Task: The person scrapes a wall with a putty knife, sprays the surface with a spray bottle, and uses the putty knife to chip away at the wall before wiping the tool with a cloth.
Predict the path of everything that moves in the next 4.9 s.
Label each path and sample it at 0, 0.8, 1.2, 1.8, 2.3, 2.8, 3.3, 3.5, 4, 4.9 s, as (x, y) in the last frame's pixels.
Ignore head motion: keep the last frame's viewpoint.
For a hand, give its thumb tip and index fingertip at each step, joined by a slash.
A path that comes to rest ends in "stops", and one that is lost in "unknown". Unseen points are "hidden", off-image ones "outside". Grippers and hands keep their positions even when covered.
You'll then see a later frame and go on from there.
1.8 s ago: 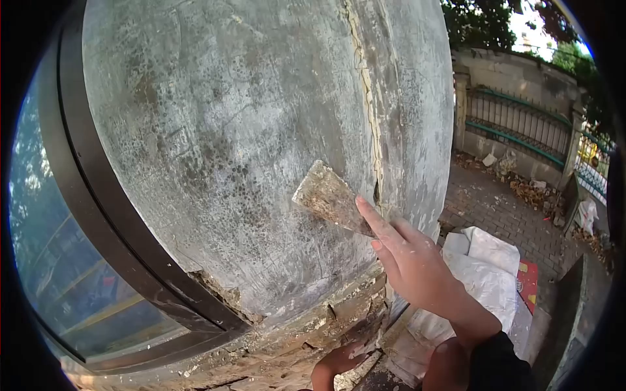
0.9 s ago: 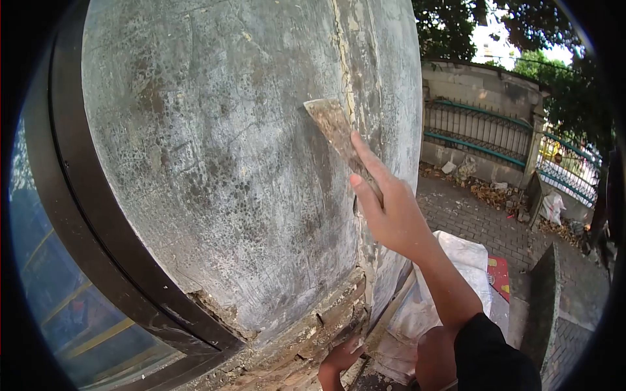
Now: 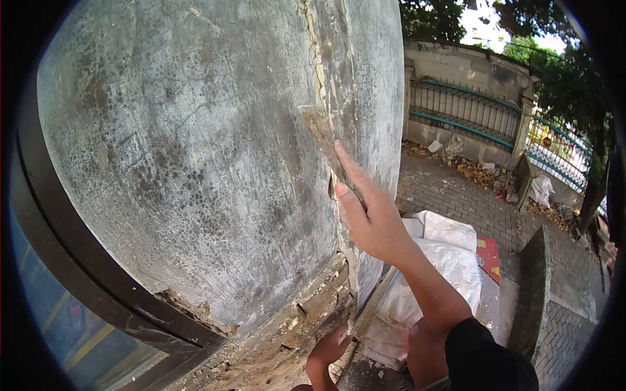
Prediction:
putty knife with green handle: (327, 143) (326, 138) (322, 145) (327, 133) (329, 130) (318, 140) (302, 174) (282, 81) (290, 323) (348, 320)
orange pump spray bottle: hidden hidden hidden (412, 340) (412, 340) hidden hidden hidden hidden (443, 324)
left hand: (352, 337)/(345, 326) (354, 336)/(347, 326) (355, 338)/(348, 327) (352, 343)/(346, 330) (353, 342)/(347, 330) (354, 340)/(348, 329) (352, 341)/(345, 330) (359, 342)/(351, 331) (362, 338)/(351, 318) (356, 306)/(374, 299)
right hand: (340, 190)/(343, 148) (334, 178)/(339, 136) (336, 177)/(337, 136) (341, 168)/(340, 136) (342, 168)/(342, 133) (336, 171)/(337, 125) (323, 212)/(324, 158) (304, 136)/(312, 72) (325, 336)/(297, 310) (455, 310)/(444, 316)

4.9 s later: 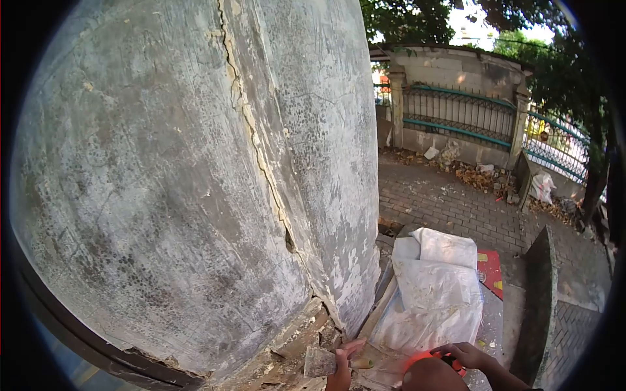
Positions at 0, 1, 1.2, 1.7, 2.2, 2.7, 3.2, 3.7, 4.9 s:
putty knife with green handle: (329, 363) outside outside hidden hidden hidden hidden hidden hidden
orange pump spray bottle: (435, 360) (446, 331) (474, 282) hidden hidden hidden hidden hidden hidden
left hand: (336, 350)/(358, 340) outside outside unknown
right hand: (448, 347)/(437, 351) (464, 304)/(454, 302) (509, 257)/(484, 250) unknown

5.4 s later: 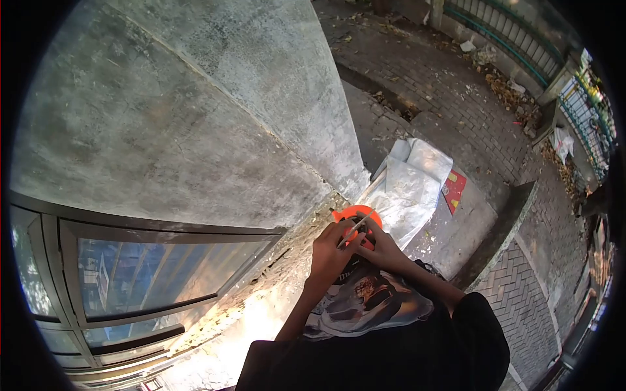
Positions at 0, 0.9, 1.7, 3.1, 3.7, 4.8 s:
putty knife with green handle: (351, 234) (358, 254) (341, 260) (338, 245) (356, 219) (367, 226)
orange pump spray bottle: (360, 221) (351, 238) (331, 244) (334, 269) (357, 213) (360, 213)
left hand: (360, 235)/(351, 222) (352, 261)/(353, 237) (333, 266)/(328, 245) (333, 251)/(327, 238) (352, 223)/(352, 212) (363, 220)/(364, 219)
right hand: (355, 247)/(361, 215) (350, 262)/(351, 249) (332, 268)/(332, 258) (337, 264)/(340, 252) (358, 229)/(354, 223) (368, 223)/(362, 221)

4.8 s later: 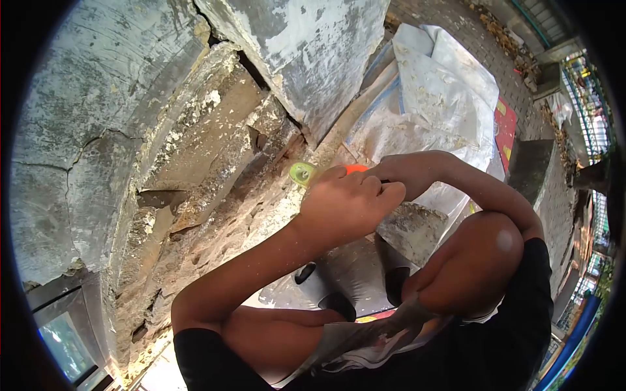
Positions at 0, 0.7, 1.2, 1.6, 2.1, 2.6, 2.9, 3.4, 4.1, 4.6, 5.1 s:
putty knife with green handle: (399, 225) (434, 221) (419, 239) (436, 249) (410, 229) (395, 215) (422, 213) (439, 89) (396, 135) (286, 146) (399, 179)
orange pump spray bottle: (357, 170) (330, 188) (311, 201) (307, 203) (310, 204) (308, 199) (305, 197) (344, 206) (356, 223) (357, 221) (360, 220)
left hand: (375, 200)/(381, 195) (388, 187)/(392, 178) (388, 209)/(385, 207) (394, 209)/(389, 203) (384, 203)/(377, 201) (373, 195)/(368, 191) (382, 193)/(368, 190) (364, 108)/(361, 91) (376, 148)/(360, 145) (358, 171)/(347, 154) (370, 177)/(365, 163)
right hand: (385, 204)/(363, 197) (388, 209)/(364, 204) (382, 203)/(367, 196) (383, 205)/(368, 197) (380, 204)/(365, 193) (377, 204)/(362, 193) (381, 200)/(365, 188) (387, 168)/(366, 144) (381, 179)/(376, 167) (384, 188)/(374, 161) (381, 195)/(379, 178)

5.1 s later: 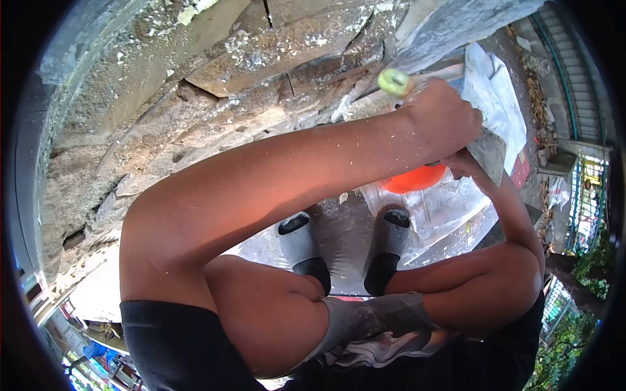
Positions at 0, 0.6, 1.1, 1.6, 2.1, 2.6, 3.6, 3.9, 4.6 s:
putty knife with green handle: (483, 149) (524, 134) (501, 150) (482, 154) (468, 156) (468, 177) (537, 125) (468, 151) (492, 118)
orange pump spray bottle: (415, 177) (413, 179) (415, 180) (418, 179) (428, 177) (430, 188) (475, 166) (431, 170) (447, 158)
left hand: (454, 134)/(455, 119) (478, 120)/(477, 98) (465, 130)/(468, 113) (447, 136)/(457, 115) (438, 128)/(449, 122) (446, 144)/(455, 143) (507, 92)/(534, 88) (435, 126)/(457, 119) (463, 91)/(480, 84)
right hand: (445, 161)/(443, 145) (443, 157)/(442, 149) (444, 168)/(443, 148) (440, 170)/(436, 150) (433, 171)/(418, 143) (435, 182)/(420, 154) (457, 174)/(446, 130) (438, 171)/(424, 146) (446, 157)/(433, 141)

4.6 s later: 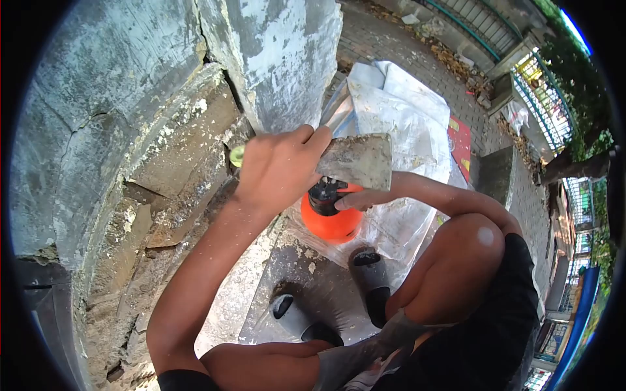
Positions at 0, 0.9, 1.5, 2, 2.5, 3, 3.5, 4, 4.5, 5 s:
putty knife with green handle: (340, 159) (351, 192) (343, 160) (418, 189) (383, 188) (380, 199) (384, 218) (399, 210) (368, 196) (383, 215)
orange pump spray bottle: (332, 210) (334, 226) (326, 219) (330, 229) (334, 241) (342, 239) (339, 236) (337, 233) (335, 231) (324, 192)
left hand: (307, 158)/(311, 146) (318, 184)/(321, 177) (305, 176)/(307, 151) (357, 176)/(358, 169) (347, 180)/(346, 172) (347, 193)/(348, 187) (351, 207)/(351, 196) (352, 193)/(354, 179) (339, 195)/(340, 185) (355, 204)/(355, 198)
right hand: (336, 208)/(329, 197) (341, 223)/(314, 205) (341, 214)/(326, 187) (374, 235)/(354, 209) unknown

